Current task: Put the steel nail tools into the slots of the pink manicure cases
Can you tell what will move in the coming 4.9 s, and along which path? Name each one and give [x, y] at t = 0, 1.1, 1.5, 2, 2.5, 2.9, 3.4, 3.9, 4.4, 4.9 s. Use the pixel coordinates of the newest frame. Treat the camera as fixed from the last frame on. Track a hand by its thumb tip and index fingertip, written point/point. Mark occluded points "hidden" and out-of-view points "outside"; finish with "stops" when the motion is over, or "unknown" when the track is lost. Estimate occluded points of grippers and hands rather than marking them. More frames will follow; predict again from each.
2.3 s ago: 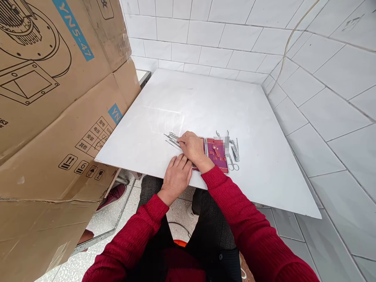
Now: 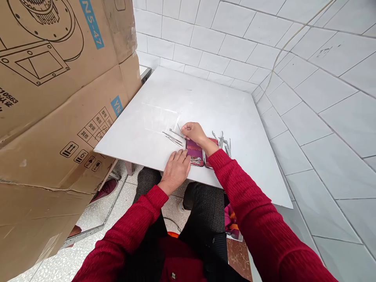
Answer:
slim steel nail tool: [179, 129] [189, 140] [189, 140] [189, 143] [188, 145] [188, 145] hidden hidden hidden hidden
right hand: [182, 132]/[182, 132] [192, 136]/[190, 129] [193, 137]/[189, 131] [193, 137]/[189, 135] [193, 139]/[188, 137] [193, 139]/[188, 137] [179, 141]/[177, 141] stops

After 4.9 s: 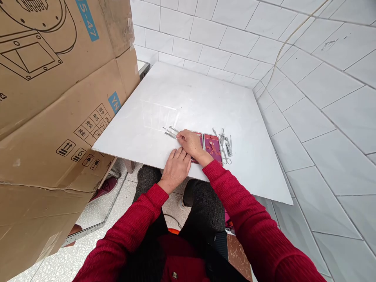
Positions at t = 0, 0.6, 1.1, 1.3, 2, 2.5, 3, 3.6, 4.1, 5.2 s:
thin steel nail pick: hidden hidden hidden hidden hidden hidden [178, 137] [185, 134] [186, 135] [188, 135]
right hand: [180, 138]/[176, 139] [180, 137]/[177, 138] [180, 137]/[177, 138] [180, 137]/[177, 137] [180, 138]/[177, 139] [180, 138]/[177, 140] [179, 137]/[177, 138] [185, 132]/[183, 132] [186, 131]/[184, 132] [192, 126]/[189, 126]

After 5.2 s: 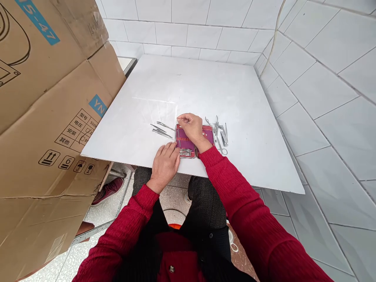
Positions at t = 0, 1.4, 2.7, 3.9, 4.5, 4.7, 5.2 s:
right hand: [179, 119]/[176, 120] [177, 125]/[174, 127] [177, 122]/[175, 122] [177, 124]/[174, 125] [176, 126]/[173, 128] stops

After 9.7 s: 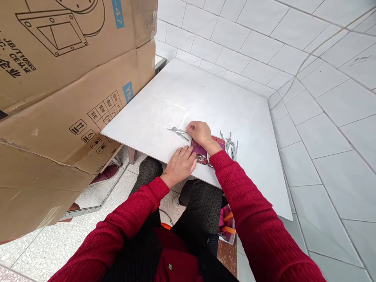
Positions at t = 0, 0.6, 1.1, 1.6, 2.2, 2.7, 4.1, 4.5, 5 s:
long thin steel nail tool: [176, 131] [176, 131] [176, 131] [176, 131] [177, 131] [176, 131] [198, 136] [197, 137] [196, 140]
right hand: [190, 130]/[187, 132] [197, 130]/[193, 132] [196, 132]/[192, 133] [185, 132]/[183, 136] [186, 132]/[185, 136] [180, 129]/[180, 132] [200, 134]/[199, 125] [199, 135]/[197, 130] [201, 136]/[195, 133]

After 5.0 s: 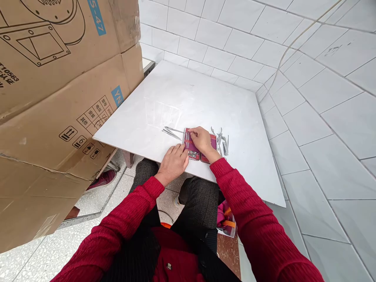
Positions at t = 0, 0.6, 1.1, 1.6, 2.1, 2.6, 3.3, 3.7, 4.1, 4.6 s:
flat steel nail tool: [172, 132] [172, 132] [171, 133] [171, 132] [178, 128] [192, 132] [191, 135] [191, 137] [190, 139] hidden
right hand: [192, 133]/[187, 131] [178, 132]/[177, 135] [176, 131]/[175, 133] [173, 134]/[174, 133] [181, 130]/[179, 132] [192, 131]/[193, 124] [192, 130]/[189, 128] [195, 130]/[190, 130] [195, 135]/[189, 133] [183, 135]/[181, 137]

